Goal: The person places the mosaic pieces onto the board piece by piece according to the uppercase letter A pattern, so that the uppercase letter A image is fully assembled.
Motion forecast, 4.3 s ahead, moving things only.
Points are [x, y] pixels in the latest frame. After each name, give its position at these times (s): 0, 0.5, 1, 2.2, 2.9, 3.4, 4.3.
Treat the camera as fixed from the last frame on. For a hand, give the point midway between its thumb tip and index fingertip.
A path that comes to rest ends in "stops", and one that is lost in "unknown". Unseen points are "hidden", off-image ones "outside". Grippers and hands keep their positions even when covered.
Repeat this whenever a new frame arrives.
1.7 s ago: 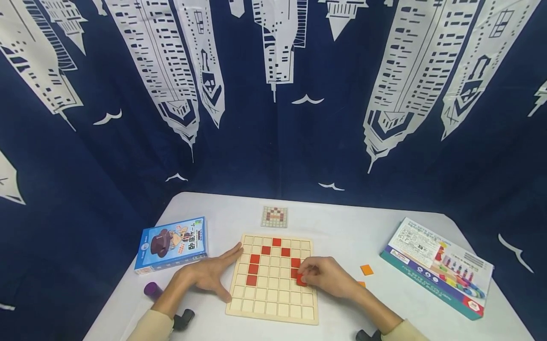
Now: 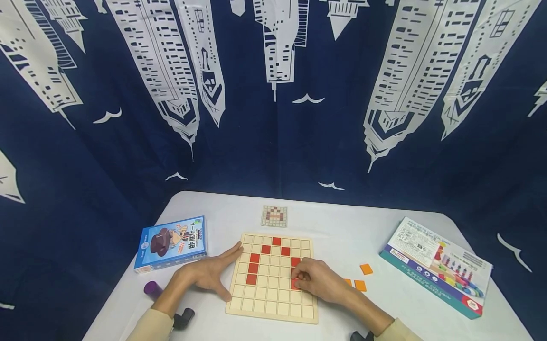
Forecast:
orange square tile: [348, 282] [348, 282] [348, 282] [347, 284] [339, 279] [325, 279] [285, 270]
right hand: [299, 283] [299, 283] [301, 283] [349, 285] [342, 279] [328, 277] [289, 266]

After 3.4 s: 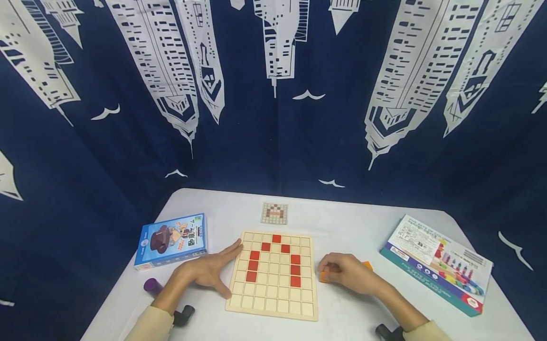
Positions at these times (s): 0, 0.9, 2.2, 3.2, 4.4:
orange square tile: [325, 277] [285, 268] [263, 267] stops
right hand: [328, 274] [289, 264] [269, 265] [275, 263] [345, 270]

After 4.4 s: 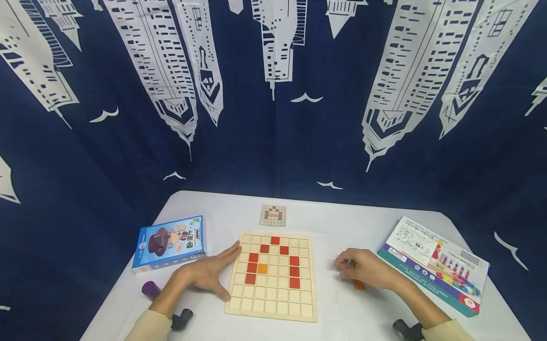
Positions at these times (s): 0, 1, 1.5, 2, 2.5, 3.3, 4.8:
orange square tile: [359, 285] [358, 283] [357, 282] [354, 281] [353, 280] [327, 277] [272, 269]
right hand: [344, 271] [360, 283] [360, 284] [358, 283] [356, 283] [332, 274] [278, 267]

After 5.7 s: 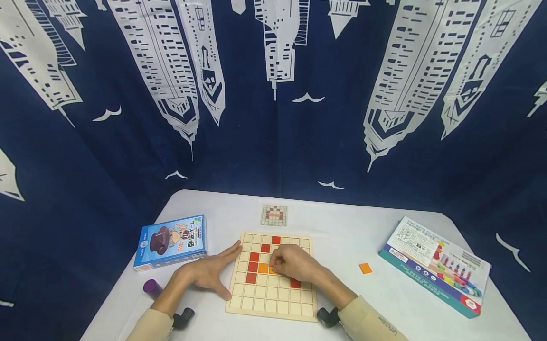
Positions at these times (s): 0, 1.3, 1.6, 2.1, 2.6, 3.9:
orange square tile: [365, 268] hidden [365, 268] [363, 270] [359, 270] [284, 267]
right hand: [278, 268] [362, 266] [368, 267] [368, 270] [363, 269] [291, 263]

